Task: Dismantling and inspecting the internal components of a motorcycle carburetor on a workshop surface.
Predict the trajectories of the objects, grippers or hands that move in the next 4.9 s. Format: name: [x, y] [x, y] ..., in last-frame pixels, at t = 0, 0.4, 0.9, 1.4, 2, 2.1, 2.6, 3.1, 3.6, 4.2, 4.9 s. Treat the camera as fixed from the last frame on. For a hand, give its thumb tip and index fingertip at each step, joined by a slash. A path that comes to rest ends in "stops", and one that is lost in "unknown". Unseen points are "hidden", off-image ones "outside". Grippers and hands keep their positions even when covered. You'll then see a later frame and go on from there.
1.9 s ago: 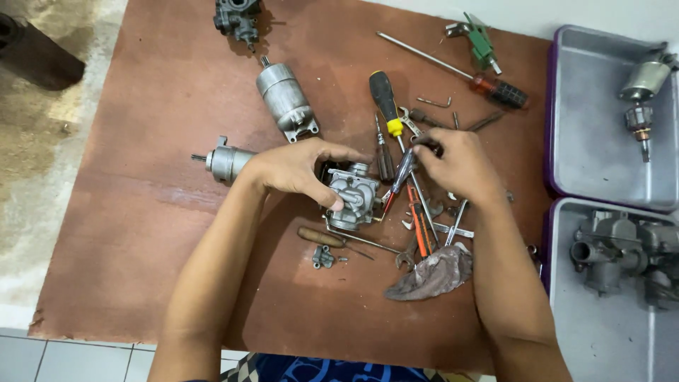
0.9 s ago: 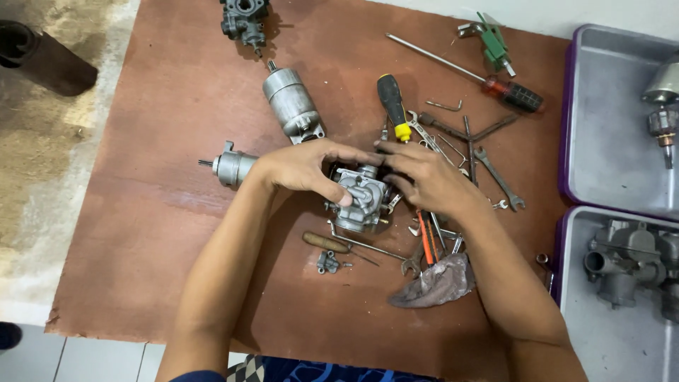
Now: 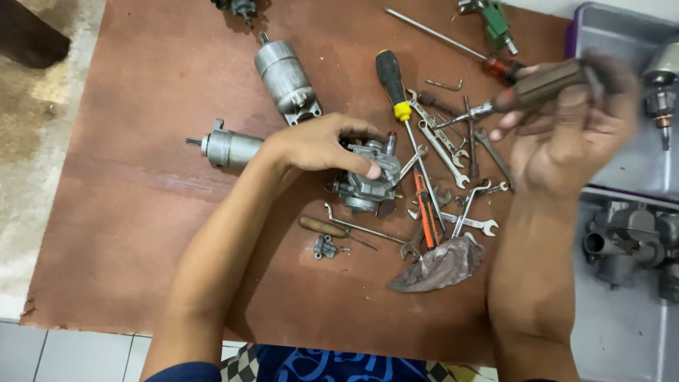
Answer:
brown-handled screwdriver: [530, 91] [455, 155] [403, 175] [394, 178] [381, 189] [380, 190] [381, 194] [382, 197] stops
right hand: [577, 92]/[582, 63] [473, 157]/[492, 119] [413, 167]/[423, 139] [397, 175]/[403, 151] [386, 195]/[386, 161] [379, 195]/[389, 158] [374, 199]/[385, 166] [373, 203]/[385, 167] [384, 209]/[381, 174] [380, 204]/[382, 175] [375, 206]/[384, 174]

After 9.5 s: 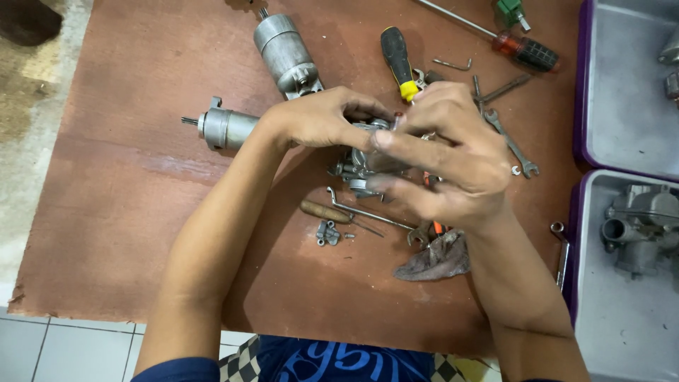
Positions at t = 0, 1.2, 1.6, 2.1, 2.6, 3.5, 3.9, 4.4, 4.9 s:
silver carburetor: [360, 163] [360, 164] [359, 163] [358, 163] [359, 163] [361, 164] [376, 160] [378, 172] [376, 169]
brown-handled screwdriver: [384, 161] [385, 160] [383, 163] [381, 158] [385, 159] [386, 160] [491, 118] [501, 96] [453, 104]
left hand: [371, 150]/[389, 122] [372, 150]/[389, 116] [377, 151]/[388, 116] [375, 149]/[389, 116] [370, 155]/[387, 120] [370, 153]/[388, 119] [374, 157]/[390, 120] [361, 178]/[406, 139] [351, 173]/[395, 141]
right hand: [373, 185]/[378, 137] [371, 180]/[380, 138] [368, 179]/[371, 142] [373, 176]/[375, 138] [371, 179]/[387, 132] [370, 174]/[383, 138] [501, 117]/[527, 80] [505, 101]/[526, 53] [448, 118]/[469, 75]

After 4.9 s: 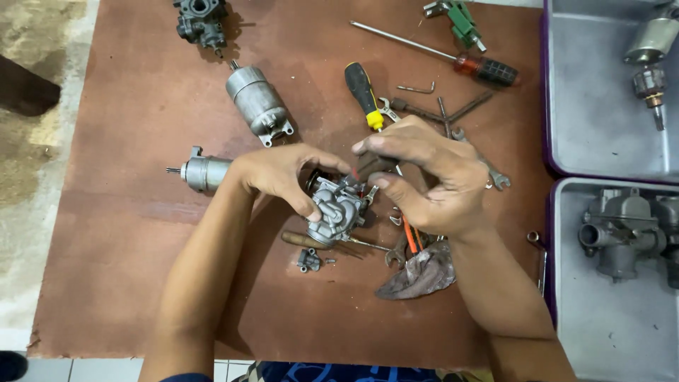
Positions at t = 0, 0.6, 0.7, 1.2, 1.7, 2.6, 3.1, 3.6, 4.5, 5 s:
brown-handled screwdriver: [370, 166] [366, 171] [364, 176] [359, 175] [356, 183] [368, 160] [368, 164] [368, 165] [367, 177] [372, 173]
left hand: [310, 219]/[355, 180] [311, 223]/[353, 185] [315, 222]/[352, 181] [318, 224]/[356, 189] [326, 216]/[347, 185] [330, 212]/[357, 184] [331, 219]/[357, 189] stops
right hand: [372, 175]/[376, 142] [366, 179]/[368, 151] [365, 185]/[360, 157] [359, 201]/[340, 185] [351, 197]/[339, 166] [354, 187]/[350, 156] [358, 196]/[355, 162] [360, 196]/[352, 164] [350, 209]/[351, 177] [358, 205]/[357, 174]

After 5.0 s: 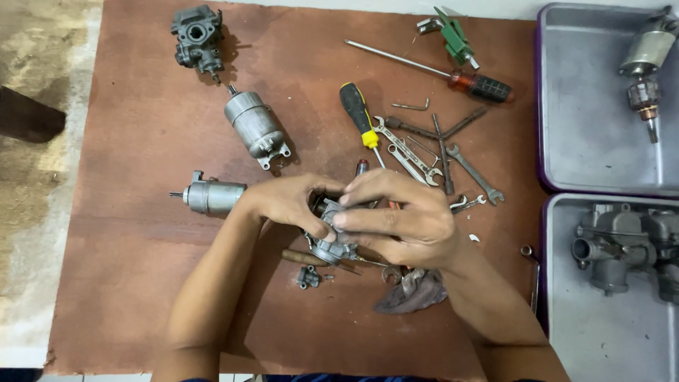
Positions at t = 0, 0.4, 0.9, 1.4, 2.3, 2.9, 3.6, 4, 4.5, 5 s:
silver carburetor: [332, 235] [334, 238] [332, 236] [332, 236] [332, 237] [333, 236] [320, 191] stops
brown-handled screwdriver: [355, 212] [355, 212] [354, 210] [355, 215] [354, 214] [356, 212] [389, 187] [374, 186] [373, 187] [363, 195]
left hand: [325, 241]/[354, 206] [324, 243]/[347, 210] [323, 243]/[349, 208] [324, 241]/[349, 208] [324, 242]/[347, 210] [326, 241]/[351, 210] [309, 187]/[322, 159] [310, 191]/[321, 165] stops
right hand: [344, 241]/[340, 218] [357, 244]/[337, 218] [352, 248]/[340, 214] [344, 250]/[339, 222] [351, 240]/[337, 216] [343, 238]/[339, 214] [386, 190]/[398, 172] [373, 187]/[377, 170] [368, 188]/[371, 170] [370, 200]/[363, 181]

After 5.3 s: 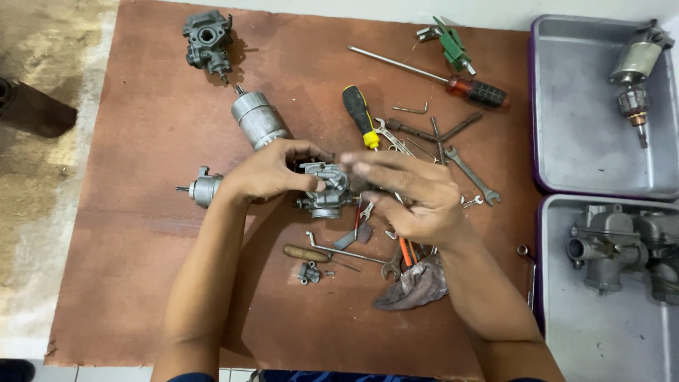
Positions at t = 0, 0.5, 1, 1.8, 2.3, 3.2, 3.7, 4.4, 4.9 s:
brown-handled screwdriver: [363, 180] [364, 186] [364, 183] [366, 197] [369, 193] [366, 201] [370, 194] [377, 192] [375, 186]
right hand: [363, 192]/[355, 168] [364, 203]/[353, 176] [360, 201]/[355, 174] [356, 209]/[355, 181] [366, 197]/[355, 178] [373, 205]/[354, 179] [370, 194]/[360, 177] [378, 204]/[371, 177] [386, 194]/[369, 165]

